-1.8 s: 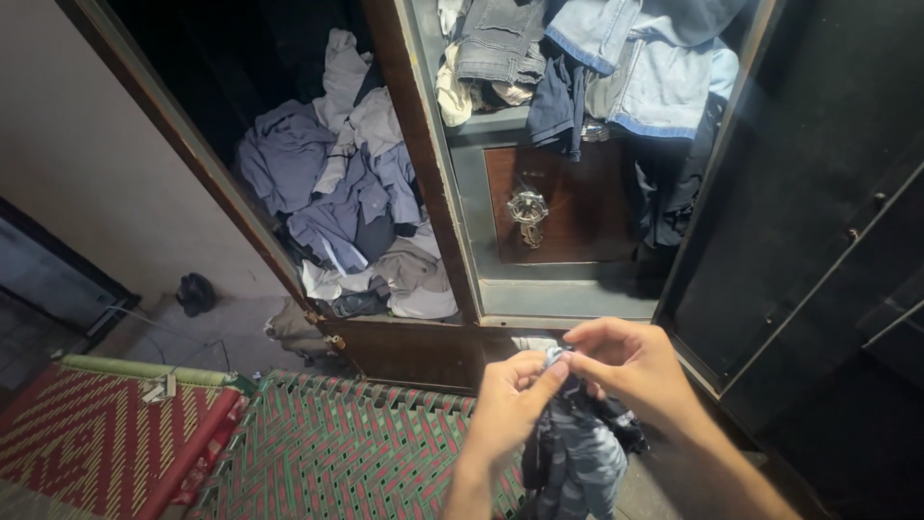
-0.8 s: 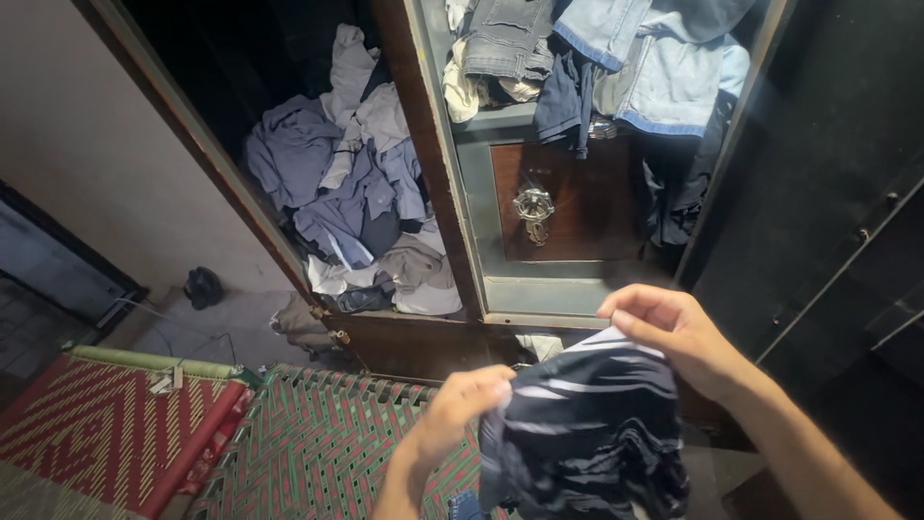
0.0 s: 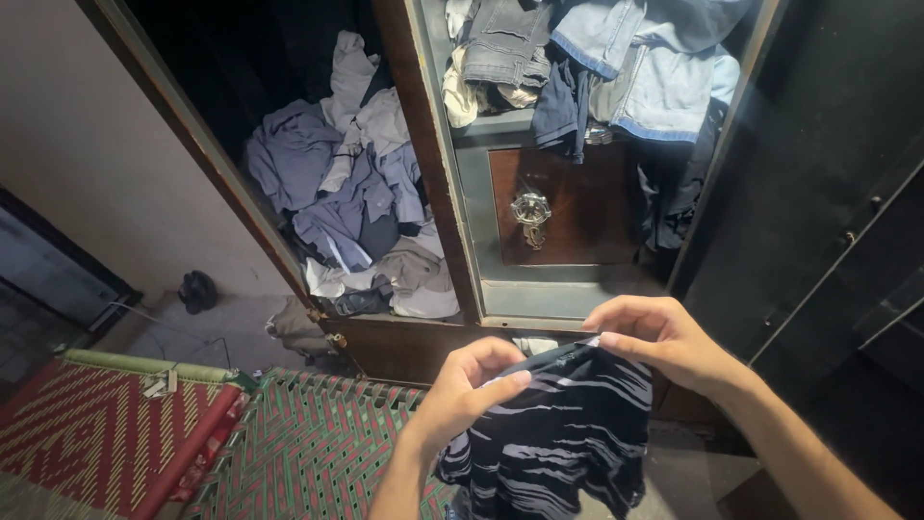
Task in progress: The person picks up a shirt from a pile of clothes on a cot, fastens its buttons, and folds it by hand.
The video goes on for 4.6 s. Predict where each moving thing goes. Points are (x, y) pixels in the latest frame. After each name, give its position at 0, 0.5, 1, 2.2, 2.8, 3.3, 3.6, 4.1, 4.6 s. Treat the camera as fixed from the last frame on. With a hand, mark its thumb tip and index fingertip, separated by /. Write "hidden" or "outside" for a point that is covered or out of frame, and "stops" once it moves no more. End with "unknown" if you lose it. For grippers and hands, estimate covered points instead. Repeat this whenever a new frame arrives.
black shirt with white streak pattern: (556, 433) (562, 446) (528, 460) (549, 452) (575, 439) (562, 449) (570, 447) (577, 446) (565, 453)
left hand: (525, 378)/(526, 368) (535, 385)/(548, 370) (546, 382)/(551, 376) (535, 359)/(550, 379) (517, 385)/(523, 371) (544, 385)/(518, 380) (564, 391)/(539, 381) (566, 385)/(546, 368) (562, 387)/(541, 369)
right hand: (603, 342)/(584, 334) (586, 383)/(574, 375) (571, 398)/(570, 399) (599, 350)/(588, 334) (606, 369)/(594, 354) (587, 375)/(599, 345) (577, 380)/(601, 353) (581, 381)/(596, 354) (588, 396)/(580, 362)

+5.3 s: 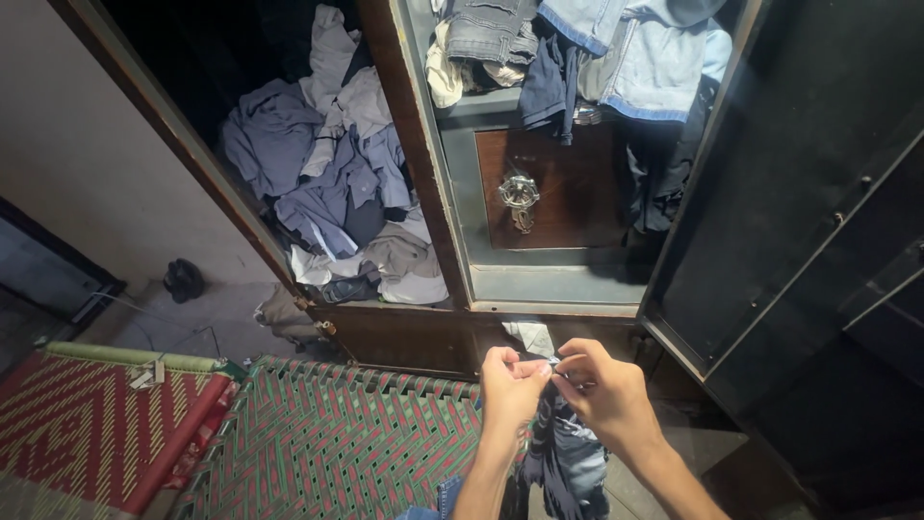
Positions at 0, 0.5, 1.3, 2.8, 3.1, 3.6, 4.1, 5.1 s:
black shirt with white streak pattern: (563, 449) (549, 435) (555, 440) (559, 419) (554, 427) (565, 435) (570, 434) (553, 429)
left hand: (543, 366)/(522, 356) (547, 356)/(526, 339) (539, 341)/(520, 338) (545, 322)/(522, 326) (551, 327)/(522, 327) (548, 341)/(511, 336) (563, 338)/(540, 338) (550, 335)/(514, 334)
right hand: (555, 380)/(563, 351) (561, 364)/(560, 360) (556, 351)/(558, 336) (573, 327)/(562, 319) (577, 332)/(579, 314) (562, 349)/(566, 328) (579, 351)/(577, 333) (560, 356)/(559, 336)

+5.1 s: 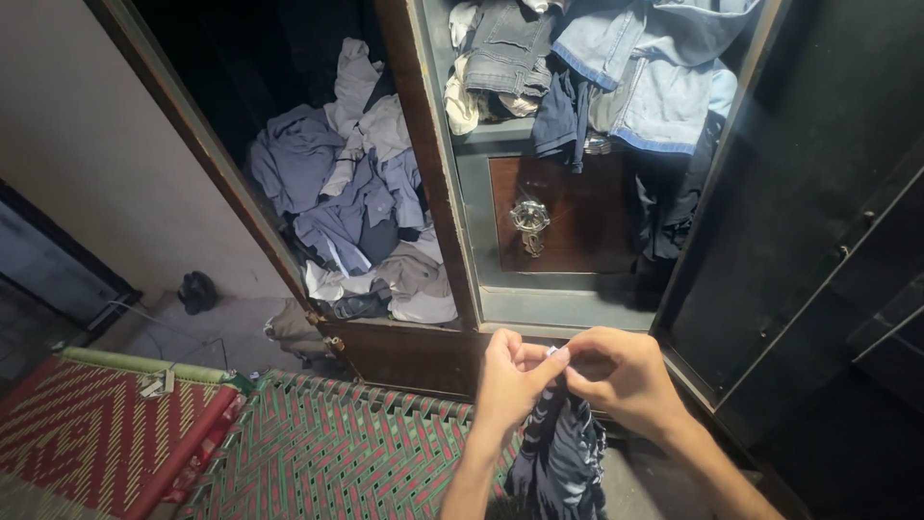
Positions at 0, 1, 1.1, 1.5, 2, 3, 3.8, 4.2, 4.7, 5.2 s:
black shirt with white streak pattern: (560, 446) (570, 425) (572, 424) (573, 427) (560, 430) (546, 437) (556, 449) (560, 453) (558, 456) (553, 460)
left hand: (559, 353)/(523, 351) (556, 347)/(526, 344) (556, 347)/(530, 344) (564, 335)/(538, 329) (549, 352)/(527, 333) (544, 351)/(502, 346) (545, 364)/(508, 358) (542, 363)/(506, 362) (542, 357)/(504, 360) (548, 374)/(510, 364)
right hand: (568, 374)/(567, 354) (580, 352)/(575, 336) (577, 353)/(572, 337) (576, 354)/(586, 339) (560, 370)/(565, 329) (562, 363)/(561, 345) (568, 362)/(591, 339) (567, 371)/(581, 353) (576, 376)/(566, 360) (570, 384)/(569, 361)

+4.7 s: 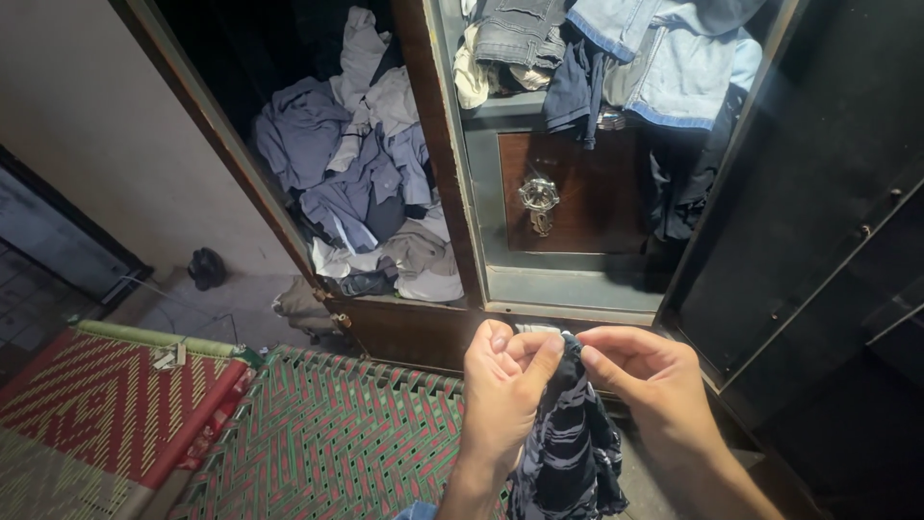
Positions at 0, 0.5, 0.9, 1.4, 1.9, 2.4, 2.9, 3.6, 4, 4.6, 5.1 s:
black shirt with white streak pattern: (569, 441) (564, 444) (551, 429) (539, 400) (560, 404) (571, 395) (558, 406) (571, 417) (574, 425) (576, 423) (569, 419)
left hand: (554, 339)/(514, 341) (560, 356)/(520, 346) (546, 346)/(511, 313) (537, 325)/(521, 276) (556, 316)/(525, 253) (558, 298)/(524, 260) (557, 303)/(521, 268) (563, 311)/(553, 293) (573, 341)/(574, 342) (565, 326)/(581, 331) (557, 322)/(565, 323)
right hand: (589, 359)/(578, 343) (582, 367)/(581, 344) (566, 354)/(573, 340) (563, 312)/(581, 298) (564, 323)/(559, 303) (572, 322)/(572, 297) (571, 322)/(588, 309) (582, 329)/(581, 310) (597, 343)/(587, 318) (586, 334)/(571, 322) (581, 339)/(582, 332)

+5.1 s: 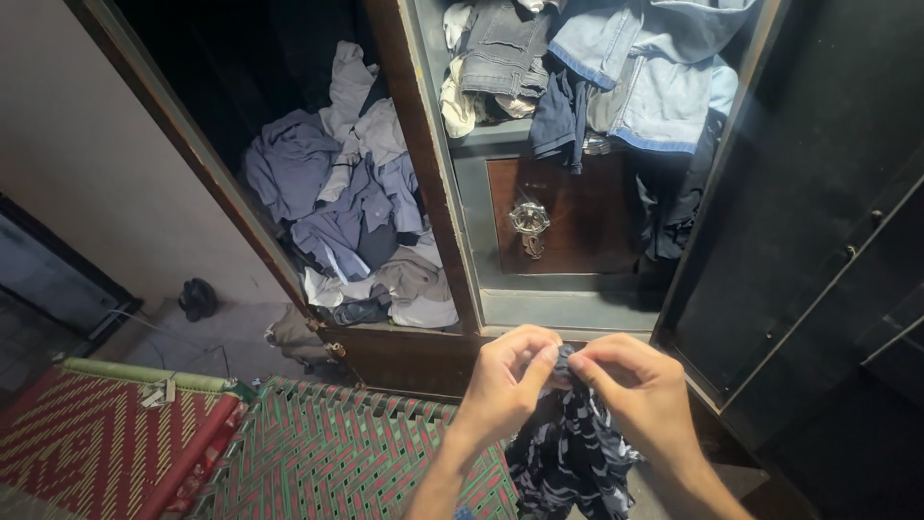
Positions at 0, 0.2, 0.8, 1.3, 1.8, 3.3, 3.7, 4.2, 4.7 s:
black shirt with white streak pattern: (569, 448) (569, 449) (572, 453) (559, 463) (549, 458) (571, 454) (572, 460) (564, 443) (569, 458)
left hand: (553, 349)/(562, 349) (551, 348)/(557, 356) (548, 356)/(546, 354) (547, 349)/(552, 353) (557, 336)/(559, 349) (545, 367)/(554, 366) (555, 371)/(555, 366) (550, 373)/(556, 375) (553, 375)/(556, 374)
right hand: (578, 366)/(578, 358) (569, 374)/(567, 360) (575, 378)/(571, 377) (574, 383)/(564, 390) (574, 372)/(565, 373) (564, 370)/(583, 359) (564, 375)/(580, 366) (575, 372)/(600, 358) (583, 373)/(596, 351)

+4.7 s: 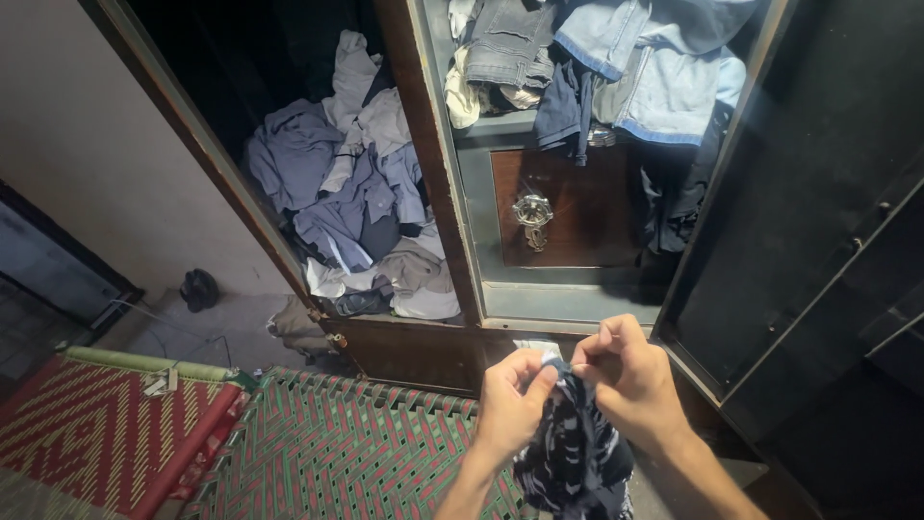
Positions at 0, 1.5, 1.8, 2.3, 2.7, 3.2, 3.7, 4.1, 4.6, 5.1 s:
black shirt with white streak pattern: (572, 452) (574, 459) (567, 463) (576, 478) (590, 470) (570, 450) (579, 456) (580, 458) (565, 452) (591, 452)
left hand: (556, 369)/(560, 368) (547, 369)/(532, 364) (551, 377)/(540, 367) (576, 383)/(548, 358) (566, 367)/(534, 351) (575, 360)/(543, 343) (565, 357)/(558, 361) (565, 346)/(562, 347) (575, 354)/(539, 348) (587, 348)/(537, 337)
right hand: (587, 367)/(600, 345) (568, 391)/(569, 372) (576, 397)/(576, 381) (588, 375)/(581, 369) (589, 381)/(593, 374) (584, 378)/(586, 377) (588, 373)/(588, 365) (573, 371)/(580, 358) (583, 369)/(574, 376) (601, 354)/(630, 339)

